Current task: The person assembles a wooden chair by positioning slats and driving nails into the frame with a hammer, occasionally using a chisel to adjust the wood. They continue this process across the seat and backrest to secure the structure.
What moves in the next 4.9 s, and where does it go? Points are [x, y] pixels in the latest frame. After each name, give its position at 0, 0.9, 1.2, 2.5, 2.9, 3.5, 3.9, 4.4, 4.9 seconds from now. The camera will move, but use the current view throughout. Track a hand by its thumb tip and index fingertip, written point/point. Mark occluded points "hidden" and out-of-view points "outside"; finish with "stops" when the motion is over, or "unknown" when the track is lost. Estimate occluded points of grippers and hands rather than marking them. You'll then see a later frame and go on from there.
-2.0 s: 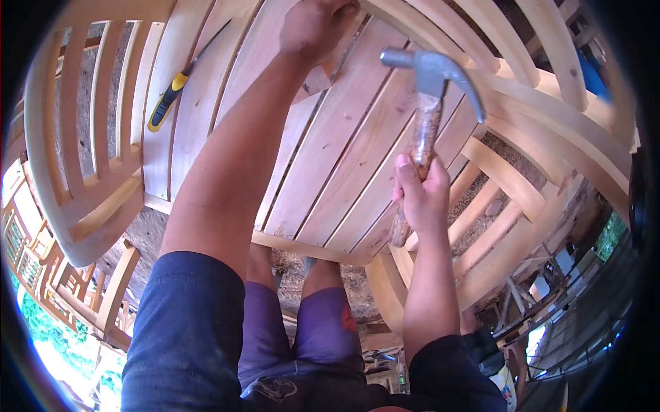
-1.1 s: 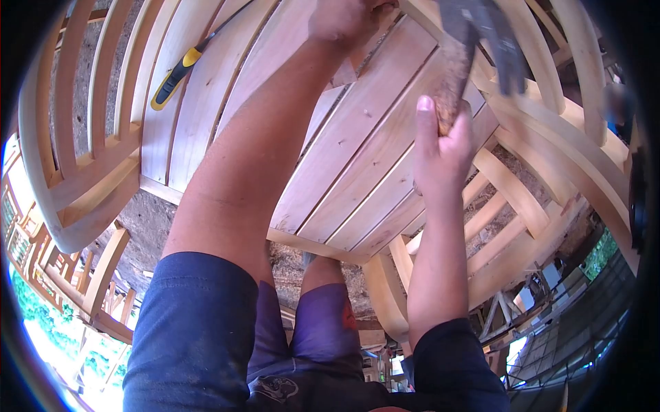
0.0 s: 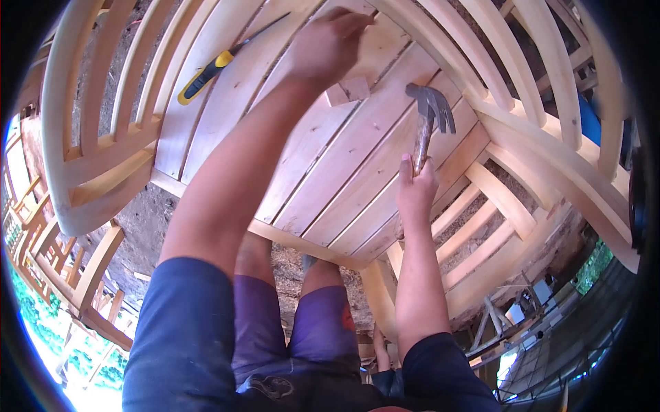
claw hammer with wooden handle: [424, 136] [419, 140] [419, 141] [440, 85] [439, 78] [429, 79] [432, 80] [420, 165] [416, 160]
chisel with yellow and black handle: [229, 55] [330, 66] [338, 66] [338, 69] [338, 67] [337, 67] [338, 67] [261, 75] [251, 73]
left hand: [362, 31]/[367, 20] [326, 86]/[315, 67] [334, 87]/[325, 63] [336, 83]/[328, 60] [335, 90]/[328, 67] [335, 84]/[329, 63] [336, 89]/[326, 67] [261, 98]/[245, 79] [316, 181]/[326, 164]
right hand: [405, 155]/[412, 163] [401, 156]/[409, 161] [401, 156]/[409, 161] [426, 105]/[433, 110] [426, 106]/[432, 114] [419, 100]/[429, 108] [417, 103]/[428, 109] [406, 176]/[414, 183] [398, 172]/[412, 181]

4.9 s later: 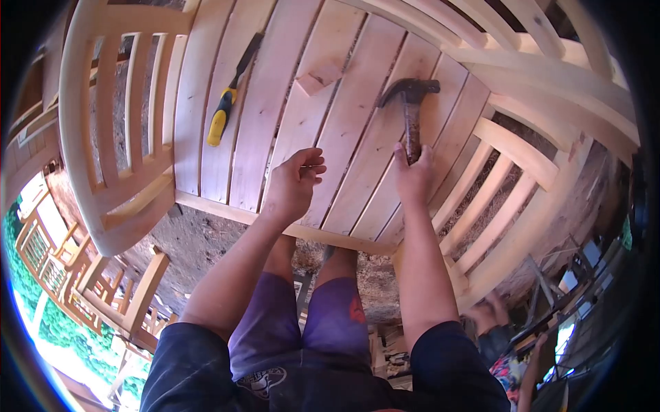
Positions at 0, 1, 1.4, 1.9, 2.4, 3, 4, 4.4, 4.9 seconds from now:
claw hammer with wooden handle: [412, 129] [450, 135] [456, 110] [455, 91] [437, 124] [429, 138] stops
small wooden block: [319, 77] [319, 77] [319, 77] [319, 77] [319, 77] [319, 77] [313, 77] [300, 65] [284, 52]
left hand: [311, 169]/[318, 152] [397, 30]/[395, 25] [399, 30]/[398, 26] [398, 33]/[397, 29] [377, 43]/[374, 31] [246, 91]/[219, 78] [348, 116]/[352, 84] [311, 68]/[314, 49] [375, 76]/[366, 48]
right hand: [397, 145]/[415, 152] [430, 157]/[429, 151] [442, 135]/[437, 134] [429, 107]/[434, 111] [421, 143]/[424, 151] [411, 151]/[416, 158] stops

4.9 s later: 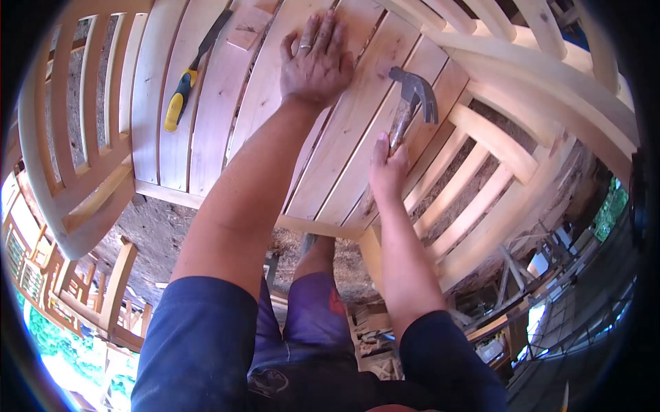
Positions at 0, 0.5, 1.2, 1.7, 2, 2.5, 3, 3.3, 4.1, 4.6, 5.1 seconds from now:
claw hammer with wooden handle: [403, 121] [405, 59] [417, 58] [420, 56] [408, 51] [439, 85] [423, 63] [455, 76] [403, 125] [389, 129] [407, 131]
left hand: [347, 55]/[340, 24] [345, 54]/[338, 23] [346, 54]/[339, 23] [345, 54]/[339, 23] [346, 53]/[338, 22] [347, 55]/[338, 24] [345, 54]/[330, 18] [346, 54]/[331, 20] [347, 56]/[340, 21] [351, 57]/[348, 24] [273, 224]/[268, 193]
right hand: [382, 139]/[387, 145] [394, 81]/[405, 91] [395, 78]/[403, 87] [400, 78]/[404, 87] [396, 68]/[404, 81] [401, 97]/[405, 99] [393, 83]/[401, 91] [416, 90]/[414, 99] [383, 145]/[380, 155] [375, 143]/[380, 148] [382, 151]/[385, 152]

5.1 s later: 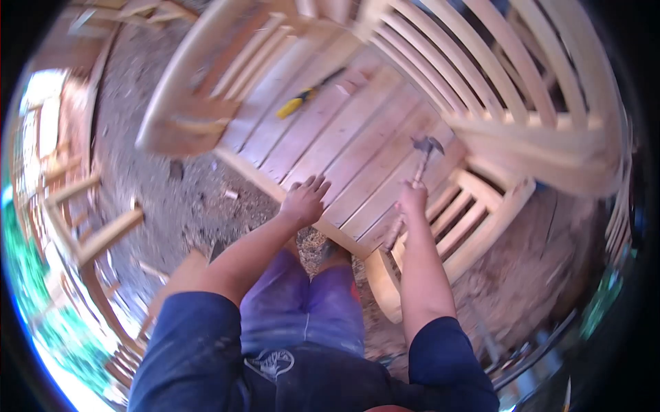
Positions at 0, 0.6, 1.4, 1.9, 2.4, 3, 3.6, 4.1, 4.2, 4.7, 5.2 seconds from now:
claw hammer with wooden handle: [421, 170] [365, 248] [290, 319] [259, 336] [300, 352] [266, 341] [275, 336] [210, 372] [230, 364] [351, 379] [356, 375]
small metal nails: hidden hidden hidden hidden hidden hidden hidden [215, 382] [229, 384] hidden hidden
left hand: [323, 204]/[327, 184] [251, 336]/[252, 325] [194, 377]/[194, 375] [195, 371]/[196, 372] [190, 374]/[192, 375] [193, 382]/[192, 383] [173, 380]/[172, 378] [220, 387]/[222, 383] [233, 388]/[237, 384] [280, 401]/[274, 397] [315, 363]/[296, 361]
right hand: [404, 179]/[405, 182] [375, 261]/[385, 259] [306, 335]/[315, 337] [271, 355]/[287, 352] [307, 365]/[322, 366] [276, 356]/[292, 356] [278, 349]/[281, 333] [223, 390]/[229, 378] [243, 384]/[249, 373] [313, 397]/[321, 384] [313, 391]/[323, 382]

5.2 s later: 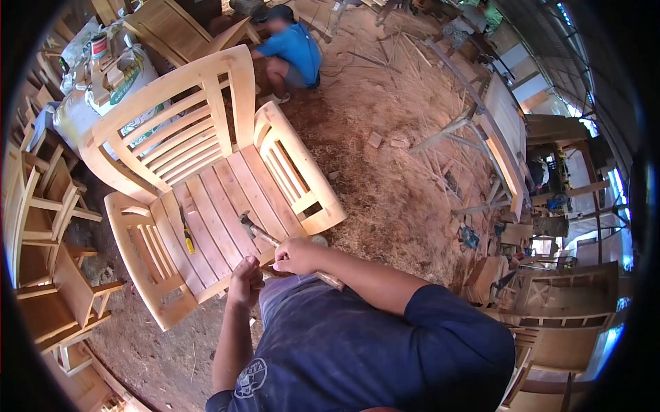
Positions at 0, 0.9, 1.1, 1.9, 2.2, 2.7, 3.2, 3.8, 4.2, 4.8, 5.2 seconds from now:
claw hammer with wooden handle: [268, 239] [274, 206] [264, 201] [252, 188] [251, 187] [239, 175] [237, 176] [235, 175] [240, 177] [256, 193] [254, 195]
small metal nails: hidden [250, 235] [230, 215] [217, 160] [218, 162] [218, 161] [218, 161] hidden hidden hidden [257, 205]
left hand: [252, 257]/[250, 267] [254, 233]/[253, 231] [231, 213]/[230, 211] [220, 160]/[218, 158] [221, 161]/[220, 159] [221, 161]/[220, 159] [221, 162]/[220, 159] [221, 162]/[220, 158] [221, 162]/[220, 158] [261, 199]/[253, 188] [252, 197]/[251, 190]
right hand: [277, 268]/[282, 263] [277, 220]/[271, 200] [262, 214]/[264, 196] [251, 200]/[253, 184] [251, 198]/[254, 182] [239, 182]/[239, 167] [237, 182]/[236, 168] [238, 182]/[237, 169] [242, 185]/[241, 171] [252, 205]/[252, 201] [254, 205]/[254, 203]

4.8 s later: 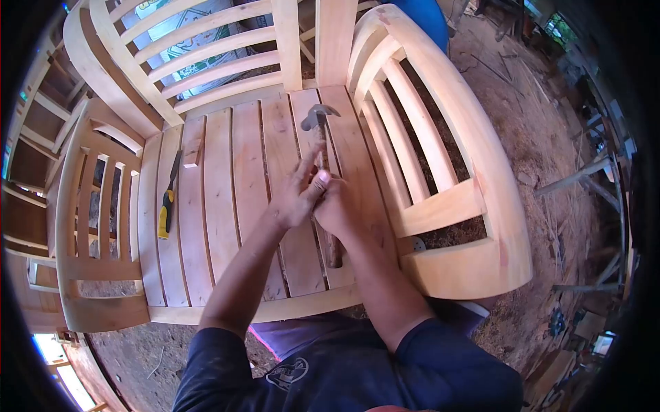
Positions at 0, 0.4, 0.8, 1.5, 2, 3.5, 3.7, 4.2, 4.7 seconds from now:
claw hammer with wooden handle: [323, 160] [317, 164] [338, 162] [338, 159] [340, 110] [330, 77] [323, 104] [331, 117] [324, 151]
small metal nails: hidden [319, 190] [307, 184] hidden hidden hidden hidden hidden [293, 159]
left hand: [329, 172]/[319, 146] [311, 164]/[315, 151] [311, 185]/[311, 176] [305, 86]/[305, 84] [308, 87]/[306, 86] [309, 106]/[299, 99] [308, 108]/[297, 106] [292, 105]/[287, 99] [295, 163]/[293, 146]
right hand: [307, 186]/[310, 176] [312, 187]/[312, 184] [317, 177]/[316, 187] [319, 176]/[320, 168] [331, 128]/[349, 104] [322, 100]/[339, 71] [318, 115]/[330, 89] [315, 143]/[322, 123] [305, 170]/[310, 171]

